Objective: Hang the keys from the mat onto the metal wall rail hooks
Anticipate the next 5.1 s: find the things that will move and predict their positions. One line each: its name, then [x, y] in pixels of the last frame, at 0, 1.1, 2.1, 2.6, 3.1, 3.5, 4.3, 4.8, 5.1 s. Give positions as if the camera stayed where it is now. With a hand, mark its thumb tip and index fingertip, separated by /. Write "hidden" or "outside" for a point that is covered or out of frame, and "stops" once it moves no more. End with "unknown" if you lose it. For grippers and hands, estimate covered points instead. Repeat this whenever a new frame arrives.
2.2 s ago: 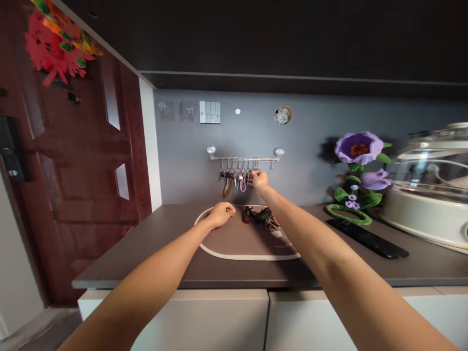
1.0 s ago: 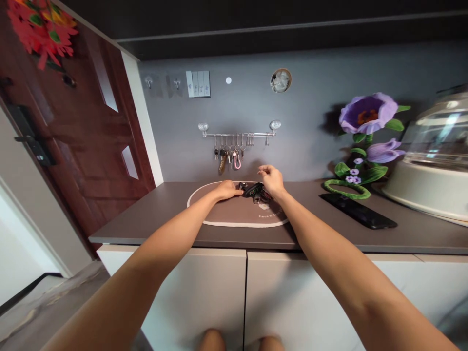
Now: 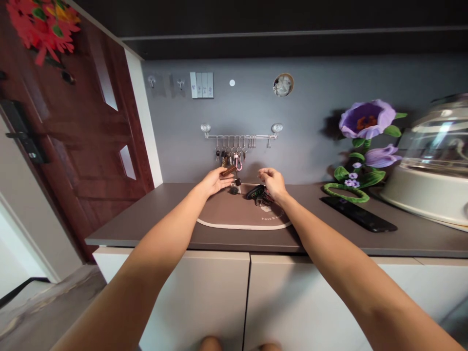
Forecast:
keys with brown leather strap: [233, 177] [236, 166] [237, 167] [239, 168] [240, 169] [252, 174] [253, 175] [252, 160] [250, 160]
left hand: [227, 169]/[230, 170] [226, 160]/[236, 159] [225, 161]/[234, 162] [226, 163]/[236, 162] [228, 165]/[239, 166] [228, 167]/[235, 171] [241, 177]/[242, 179] stops
right hand: [262, 174]/[259, 172] [246, 171]/[249, 167] [252, 169]/[249, 172] [254, 169]/[252, 171] [255, 168]/[253, 170] [262, 164]/[259, 167] [260, 156]/[258, 159] [257, 143]/[255, 145] [257, 144]/[254, 145]

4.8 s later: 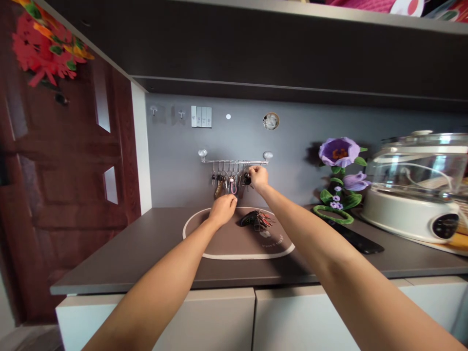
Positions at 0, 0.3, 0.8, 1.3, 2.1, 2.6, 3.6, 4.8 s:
small bunch of metal keys on a ring: hidden hidden hidden [256, 219] [256, 219] [253, 218] hidden [242, 210]
left hand: [236, 199]/[238, 204] [235, 199]/[237, 204] [235, 200]/[235, 205] [237, 201]/[238, 205] [250, 225]/[253, 229] [248, 224]/[249, 226] unknown
right hand: [251, 168]/[248, 170] [250, 169]/[247, 169] [250, 172]/[249, 171] [250, 178]/[251, 173] [263, 200]/[263, 195] [269, 205]/[268, 199] [267, 204]/[266, 199] [261, 205]/[260, 201]

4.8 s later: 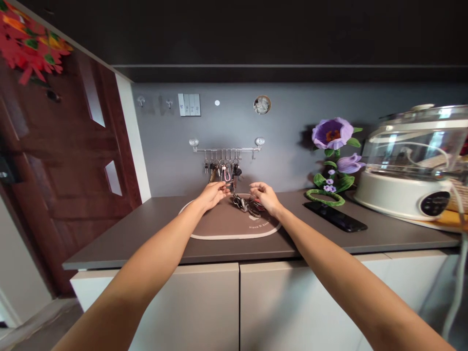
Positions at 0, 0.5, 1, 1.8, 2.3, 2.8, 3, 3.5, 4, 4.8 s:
small bunch of metal keys on a ring: [233, 196] [228, 192] [228, 191] [238, 188] [243, 187] [248, 185] [248, 177] [242, 166] [241, 167] [240, 171]
left hand: [225, 183]/[227, 184] [217, 174]/[219, 173] [218, 173]/[220, 173] [216, 177]/[218, 177] [234, 192]/[233, 193] [236, 195]/[238, 194] [234, 193]/[237, 191] [232, 191]/[234, 192] stops
right hand: [251, 190]/[251, 186] [246, 191]/[245, 188] [229, 186]/[230, 184] [242, 179]/[242, 181] [250, 174]/[250, 177] [250, 171]/[251, 174] [249, 164]/[250, 167] [243, 154]/[242, 158] [243, 156]/[241, 159] [244, 165]/[242, 164]

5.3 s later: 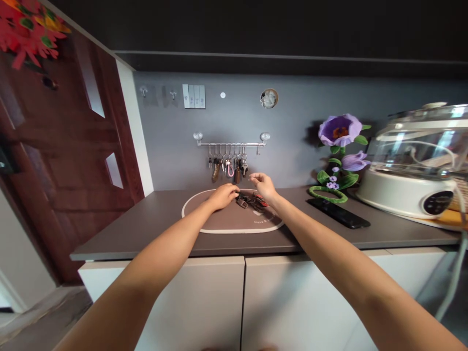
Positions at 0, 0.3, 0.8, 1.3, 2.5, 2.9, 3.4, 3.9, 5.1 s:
key bunch with black car fob: [247, 202] [247, 202] [247, 202] [245, 198] [229, 188] [233, 188] [235, 192] [234, 192] [246, 193]
left hand: [237, 194]/[241, 193] [240, 202]/[246, 201] [239, 204]/[241, 202] [240, 195]/[239, 194] [219, 169]/[217, 174] [222, 171]/[221, 176] [228, 172]/[226, 176] [225, 172]/[224, 178] [243, 185]/[241, 191]
right hand: [252, 178]/[250, 177] [253, 186]/[251, 184] [251, 188]/[249, 186] [252, 187]/[250, 185] [248, 184]/[245, 183] [240, 189]/[239, 186] [242, 187]/[242, 188] [246, 180]/[246, 183] [248, 171]/[247, 174]

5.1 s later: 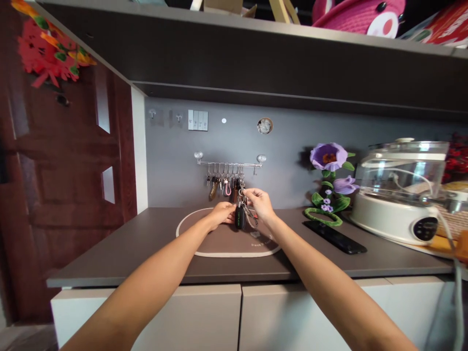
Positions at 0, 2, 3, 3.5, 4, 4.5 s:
key bunch with black car fob: [242, 214] [243, 189] stops
left hand: [239, 205]/[237, 211] [234, 206]/[235, 208] [236, 210]/[237, 210] stops
right hand: [244, 191]/[244, 194] [245, 174]/[245, 176] [252, 196]/[250, 195] [251, 217]/[252, 217] [251, 217]/[252, 218] [251, 210]/[249, 212]

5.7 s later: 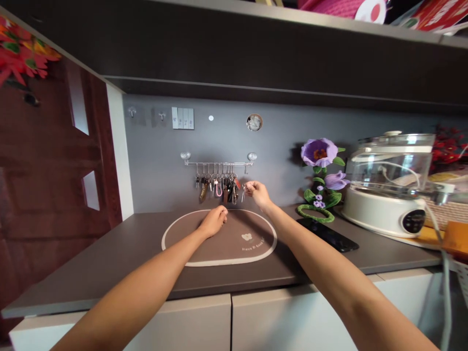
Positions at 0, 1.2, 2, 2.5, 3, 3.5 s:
key with red tag: [244, 191] [247, 182] stops
left hand: [226, 211]/[227, 217] [227, 212]/[228, 217] [215, 225]/[200, 191] [209, 241]/[192, 204] [203, 210]/[188, 195] [209, 178]/[207, 178]
right hand: [246, 184]/[246, 188] [248, 176]/[248, 177] [231, 222]/[243, 192] [229, 233]/[240, 200] [237, 203]/[246, 188] [242, 171]/[243, 178]

